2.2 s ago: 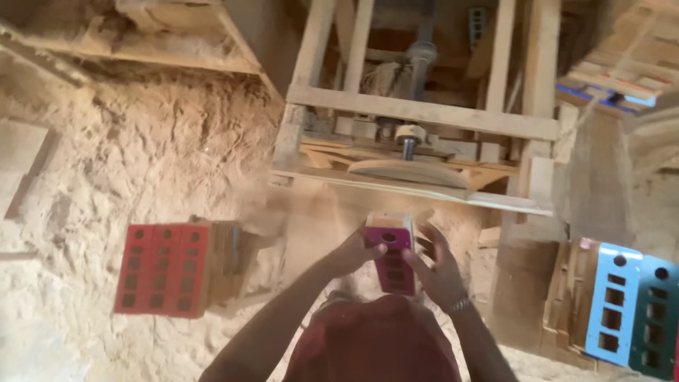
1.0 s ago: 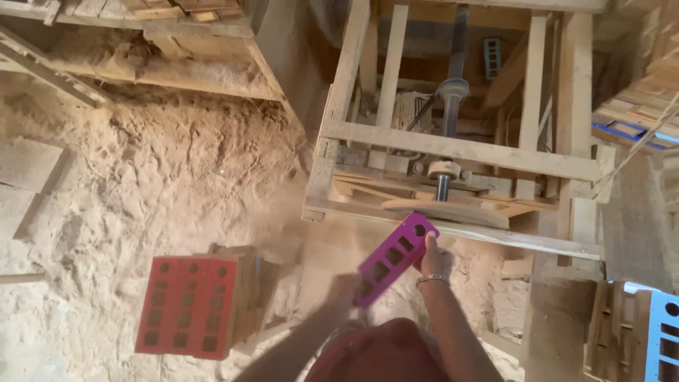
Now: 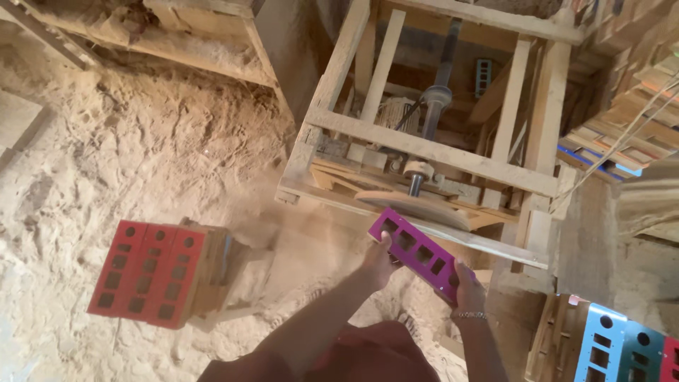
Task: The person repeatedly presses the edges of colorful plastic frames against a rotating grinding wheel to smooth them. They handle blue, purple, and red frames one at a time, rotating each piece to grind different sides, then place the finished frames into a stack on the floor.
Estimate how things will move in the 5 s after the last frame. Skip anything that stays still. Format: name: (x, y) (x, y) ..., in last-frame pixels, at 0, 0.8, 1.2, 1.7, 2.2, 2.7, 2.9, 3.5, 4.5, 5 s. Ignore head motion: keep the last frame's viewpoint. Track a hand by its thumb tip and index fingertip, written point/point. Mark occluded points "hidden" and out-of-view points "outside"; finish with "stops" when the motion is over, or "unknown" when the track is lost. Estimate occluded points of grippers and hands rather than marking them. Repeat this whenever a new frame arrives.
purple-faced wooden frame: (416, 253) (404, 254) (397, 257) (402, 282) (376, 260) (363, 248) (352, 233) (418, 278) (387, 211) (434, 226)
left hand: (388, 230)/(401, 233) (388, 227)/(396, 233) (388, 225)/(398, 233) (400, 266)/(395, 243) (354, 297)/(350, 289) (333, 254)/(339, 263) (324, 230)/(326, 242) (368, 294)/(357, 270) (357, 205)/(359, 203) (401, 222)/(402, 222)
right hand: (460, 262)/(454, 265) (440, 277)/(422, 280) (417, 288)/(419, 285) (422, 271)/(419, 261) (408, 231)/(397, 243) (404, 232)/(396, 242) (399, 232)/(383, 237) (477, 292)/(457, 273) (428, 226)/(419, 226) (477, 245)/(467, 244)

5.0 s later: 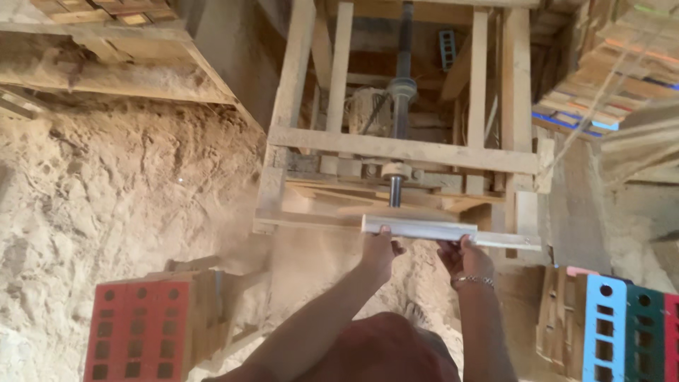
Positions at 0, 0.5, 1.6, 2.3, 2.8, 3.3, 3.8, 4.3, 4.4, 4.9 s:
purple-faced wooden frame: (419, 229) (482, 256) (672, 319) hidden hidden hidden (634, 306) stops
red-faced wooden frame: (170, 331) (170, 331) (170, 331) (159, 333) (176, 322) (362, 314) (409, 308) (343, 229) (335, 229) (387, 235)
left hand: (387, 225)/(389, 223) (413, 244)/(415, 246) (372, 337)/(360, 334) (207, 334)/(185, 331) (217, 320)/(209, 325) (363, 289)/(371, 297) (355, 290)/(360, 287) (316, 220)/(318, 218) (311, 220)/(315, 221) (351, 235)/(351, 232)
right hand: (467, 235)/(457, 235) (510, 254)/(501, 247) (593, 332)/(582, 304) unknown

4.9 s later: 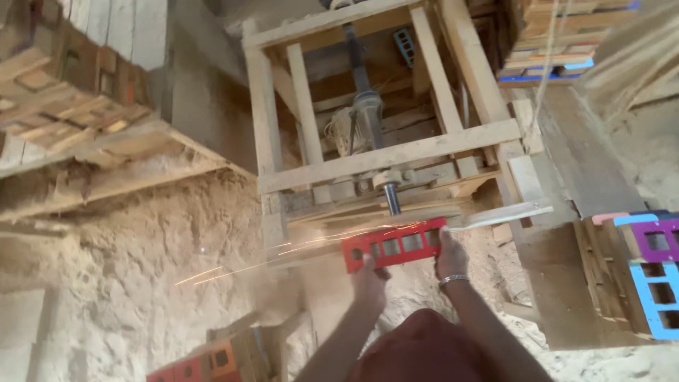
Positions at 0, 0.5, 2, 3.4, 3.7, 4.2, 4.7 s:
red-faced wooden frame: (396, 244) (465, 228) (417, 310) (445, 276) (468, 271) (460, 312) (372, 253)
left hand: (367, 253)/(368, 250) (427, 233)/(426, 232) (412, 288)/(407, 273) (430, 245)/(435, 254) (450, 237)/(454, 246) (430, 287)/(428, 271) (354, 259)/(350, 250)
right hand: (444, 224)/(438, 251) (514, 209)/(508, 233) (432, 276)/(429, 265) (444, 269)/(451, 242) (458, 257)/(471, 237) (459, 275)/(466, 254) (432, 232)/(426, 246)

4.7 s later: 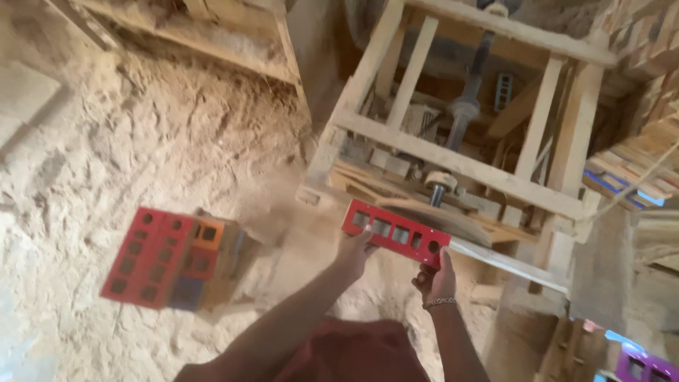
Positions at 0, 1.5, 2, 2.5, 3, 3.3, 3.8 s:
red-faced wooden frame: (395, 232) (449, 254) (464, 301) (396, 283) (386, 273) (411, 286) (439, 296)
left hand: (368, 229)/(367, 220) (423, 249)/(416, 240) (406, 302)/(389, 278) (393, 253)/(399, 257) (386, 243)/(388, 253) (411, 255)/(413, 265) (437, 264)/(437, 274)
right hand: (445, 250)/(430, 258) (509, 270)/(482, 278) (472, 299)/(488, 299) (419, 260)/(392, 268) (391, 259)/(404, 246) (409, 280)/(419, 264) (434, 295)/(449, 273)

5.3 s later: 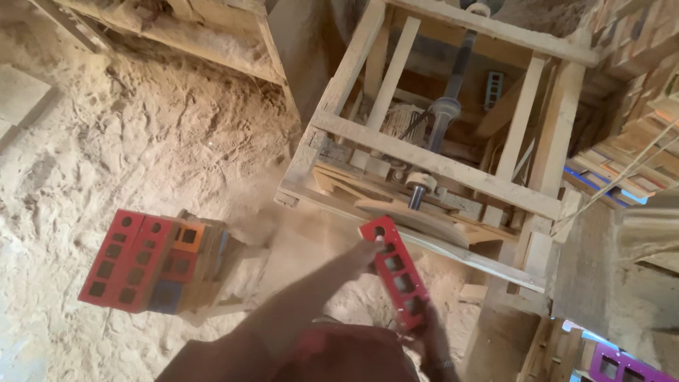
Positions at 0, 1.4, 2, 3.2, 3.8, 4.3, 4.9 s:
red-faced wooden frame: (398, 273) (410, 266) (388, 296) (368, 266) (349, 251) (409, 274) (402, 266)
left hand: (387, 237)/(396, 243) (397, 234)/(406, 241) (378, 293)/(382, 259) (336, 275)/(346, 284) (313, 234)/(314, 230) (384, 254)/(386, 245) (389, 238)/(397, 241)
right hand: (431, 303)/(410, 306) (447, 294)/(424, 301) (402, 299)/(415, 279) (409, 241)/(410, 259) (390, 273)/(388, 268) (451, 292)/(442, 289) (438, 287)/(425, 293)

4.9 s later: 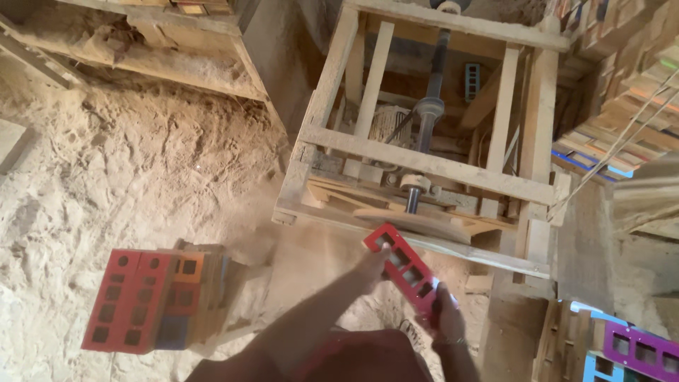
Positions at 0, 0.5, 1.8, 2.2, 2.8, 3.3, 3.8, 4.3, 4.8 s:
red-faced wooden frame: (405, 268) (419, 266) (377, 280) (382, 276) (364, 255) (427, 304) (434, 302) (398, 241) (406, 232)
left hand: (389, 242)/(398, 243) (396, 242)/(402, 242) (340, 296)/(350, 300) (349, 292)/(354, 299) (332, 253)/(333, 257) (382, 331)/(386, 325) (395, 322)/(392, 298) (367, 237)/(368, 235) (380, 225)/(381, 227)
right hand: (443, 285)/(431, 292) (454, 276)/(445, 287) (410, 252)/(398, 253) (408, 240)/(401, 257) (409, 247)/(391, 245) (502, 323)/(470, 291) (504, 327)/(474, 300) (446, 250)/(430, 245) (448, 242)/(435, 243)

